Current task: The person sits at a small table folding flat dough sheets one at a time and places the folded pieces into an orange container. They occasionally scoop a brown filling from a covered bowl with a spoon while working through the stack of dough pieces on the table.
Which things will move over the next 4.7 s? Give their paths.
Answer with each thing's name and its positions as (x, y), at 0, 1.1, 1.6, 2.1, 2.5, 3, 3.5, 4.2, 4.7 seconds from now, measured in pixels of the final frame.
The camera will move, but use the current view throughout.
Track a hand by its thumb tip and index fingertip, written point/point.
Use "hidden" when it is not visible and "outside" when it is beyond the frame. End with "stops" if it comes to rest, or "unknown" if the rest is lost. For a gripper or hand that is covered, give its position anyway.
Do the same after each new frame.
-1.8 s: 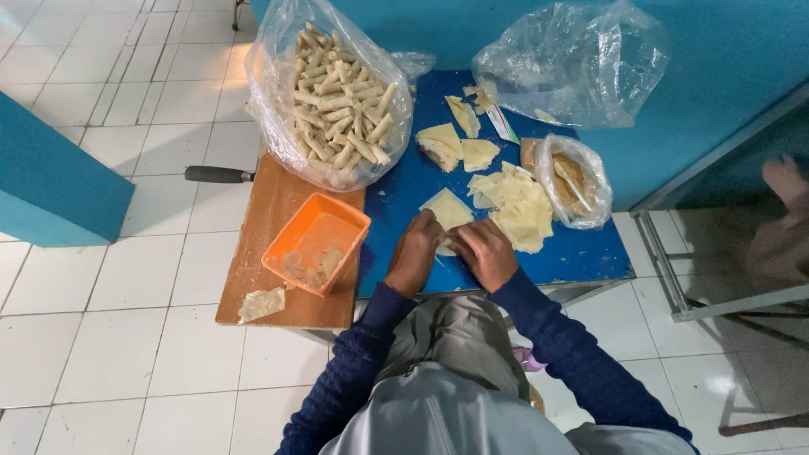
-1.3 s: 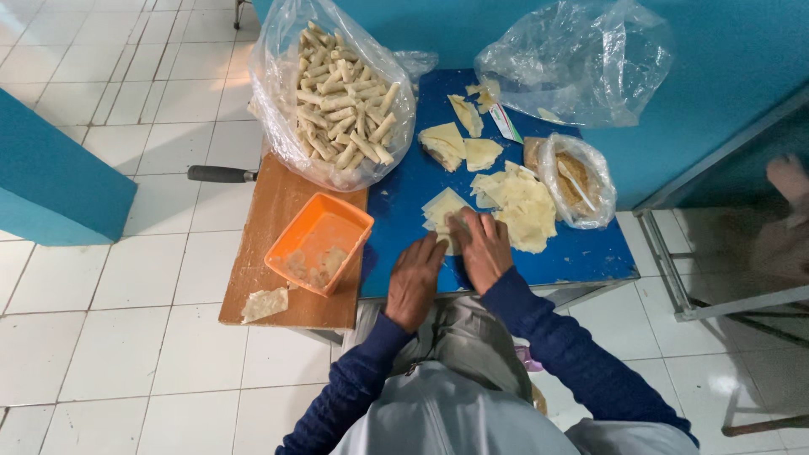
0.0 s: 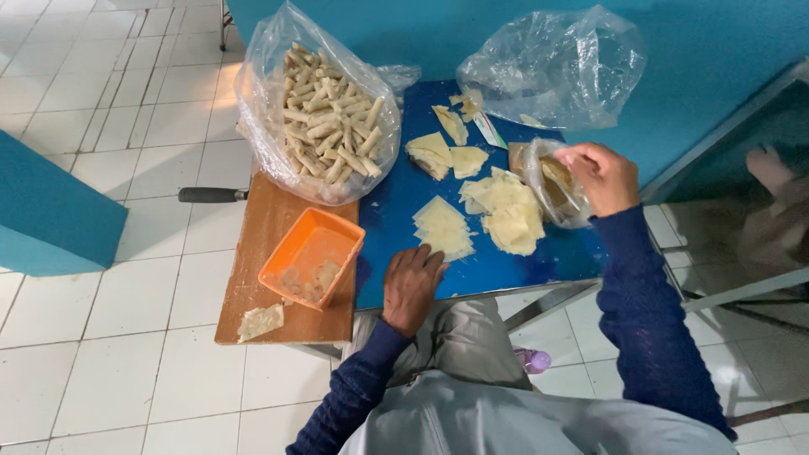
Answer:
white plastic spoon: (556, 178) (563, 193) (556, 191) (575, 196) (571, 202) (500, 222) (460, 243) (531, 213) (564, 194)
left hand: (445, 268)/(441, 259) (435, 258)/(434, 250) (433, 258)/(433, 245) (427, 254)/(412, 239) (426, 256)/(415, 247) (426, 254)/(420, 248) (426, 253)/(421, 249) (433, 247)/(426, 242) (439, 250)/(432, 243)
right hand: (569, 158)/(564, 153) (579, 206)/(579, 198) (570, 200)/(571, 194) (601, 215)/(601, 208) (590, 213)/(587, 207) (530, 230)/(524, 224) (492, 248)/(486, 241) (557, 232)/(555, 224) (474, 250)/(474, 242)

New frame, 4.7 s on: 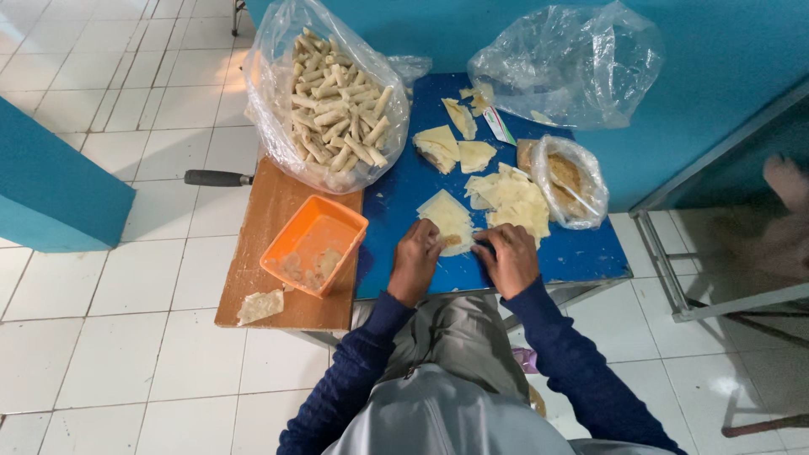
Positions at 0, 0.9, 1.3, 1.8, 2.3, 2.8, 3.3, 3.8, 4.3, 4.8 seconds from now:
left hand: (443, 245)/(436, 237) (449, 263)/(446, 239) (442, 234)/(441, 236) (442, 242)/(442, 239) (439, 229)/(438, 232) (435, 257)/(440, 239) (446, 259)/(447, 239) stops
right hand: (477, 246)/(478, 238) (463, 251)/(459, 237) (458, 233)/(462, 230) (453, 242)/(456, 234) (454, 235)/(453, 226) (462, 232)/(448, 212) (451, 221)/(441, 207) (434, 104)/(424, 76) (584, 193)/(588, 184) (600, 204)/(598, 198)

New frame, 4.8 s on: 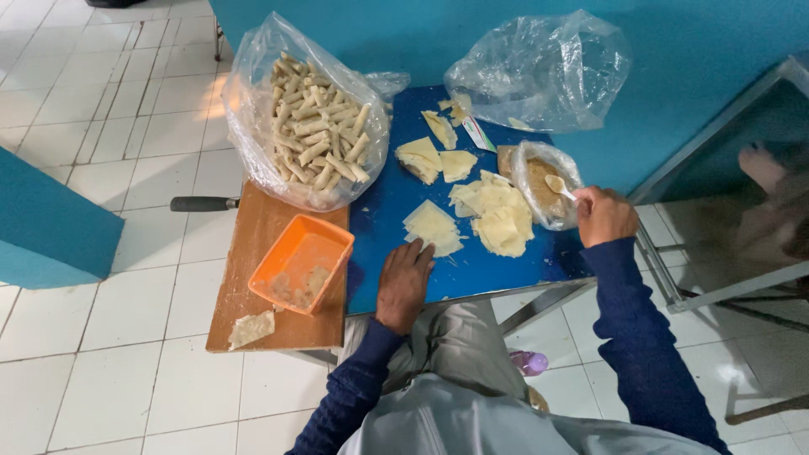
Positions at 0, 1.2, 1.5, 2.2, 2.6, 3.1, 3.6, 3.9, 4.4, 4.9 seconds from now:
white plastic spoon: (561, 188) (476, 224) (440, 244) (546, 184) (562, 195) stops
left hand: (432, 264)/(432, 246) (414, 255)/(408, 237) (404, 249)/(397, 239) (407, 249)/(407, 244) (407, 250)/(407, 240) (412, 248)/(411, 236) (427, 260)/(421, 240) (425, 249)/(424, 246) (422, 246)/(423, 243) (422, 237)/(421, 235)
right hand: (581, 202)/(580, 197) (499, 230)/(495, 224) (463, 248)/(458, 243) (565, 202)/(563, 191) (455, 249)/(457, 239) (448, 247)/(450, 239) (443, 257)/(441, 245) (442, 240)/(443, 237) (435, 246)/(436, 240) (435, 239)/(434, 233)

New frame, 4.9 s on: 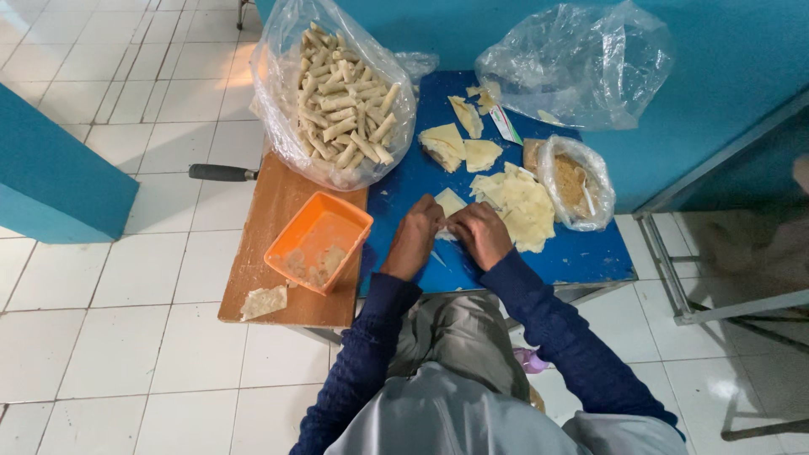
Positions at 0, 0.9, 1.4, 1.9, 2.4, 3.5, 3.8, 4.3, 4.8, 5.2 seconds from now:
white plastic spoon: (588, 195) (588, 195) (588, 195) (588, 195) (588, 195) (580, 190) (594, 199) (581, 210) (583, 204) (480, 247)
thin dough wrapper: (446, 219) (445, 212) (450, 204) (452, 204) (466, 185) (374, 217) stops
thin dough wrapper: hidden hidden hidden hidden (448, 211) (453, 210) (465, 217) (462, 239) (454, 240) (454, 240)
left hand: (439, 224)/(438, 222) (428, 219)/(433, 211) (427, 241)/(435, 221) (428, 241)/(436, 222) (425, 238)/(435, 222) (427, 213)/(431, 201) (460, 203)/(459, 198) (442, 228)/(443, 226) (433, 253)/(425, 228) (431, 261)/(424, 235)
right hand: (450, 227)/(450, 222) (459, 227)/(453, 216) (465, 211)/(450, 188) (462, 200)/(457, 193) (464, 184)/(468, 180) (584, 202)/(591, 191) (607, 207)/(605, 200) (597, 220)/(592, 210) (609, 227)/(601, 212) (511, 257)/(504, 252)

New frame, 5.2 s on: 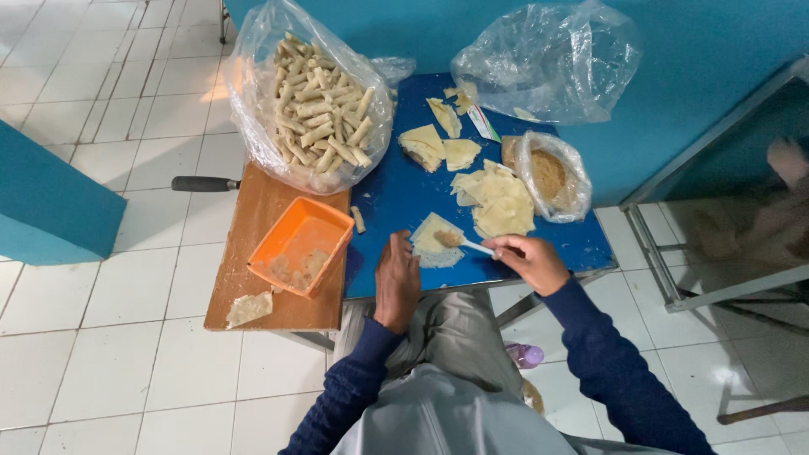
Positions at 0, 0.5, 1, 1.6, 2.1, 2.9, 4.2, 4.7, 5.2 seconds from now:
white plastic spoon: (465, 243) (452, 253) (560, 182) stops
thin dough wrapper: (436, 238) (436, 238) (436, 238) (440, 238) (439, 241) (435, 242) (436, 227) (436, 212) (373, 217)
left hand: (417, 259)/(408, 233) (420, 257)/(414, 230) (421, 252)/(418, 227) (425, 256)/(423, 227) (437, 274)/(433, 247) (430, 257)/(431, 250) (420, 266)/(429, 242) (430, 266)/(433, 245) (425, 272)/(433, 258)
right hand: (497, 251)/(489, 246) (498, 268)/(479, 254) (528, 218)/(526, 207) (460, 254)/(457, 246) (452, 254)/(452, 251) (445, 253)/(446, 246) (452, 232)/(433, 209) (446, 214)/(429, 190) (366, 221)/(372, 210)

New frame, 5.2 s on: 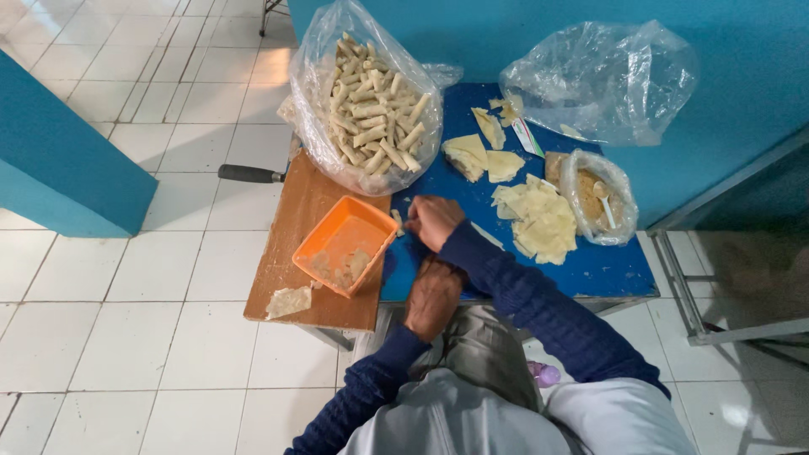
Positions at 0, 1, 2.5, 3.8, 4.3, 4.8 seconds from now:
white plastic spoon: (604, 203) hidden (602, 207) (492, 249) (599, 199) (601, 203)
left hand: (457, 281)/(465, 267) (468, 276)/(471, 259) (464, 256)/(452, 246) (459, 253)/(451, 246) (458, 249)/(460, 246) (461, 252)/(461, 238)
right hand: (403, 225)/(410, 214) (528, 133)/(511, 126) (622, 226)/(620, 217) (537, 261)/(524, 251) (585, 228)/(584, 219) (501, 249)/(504, 244)

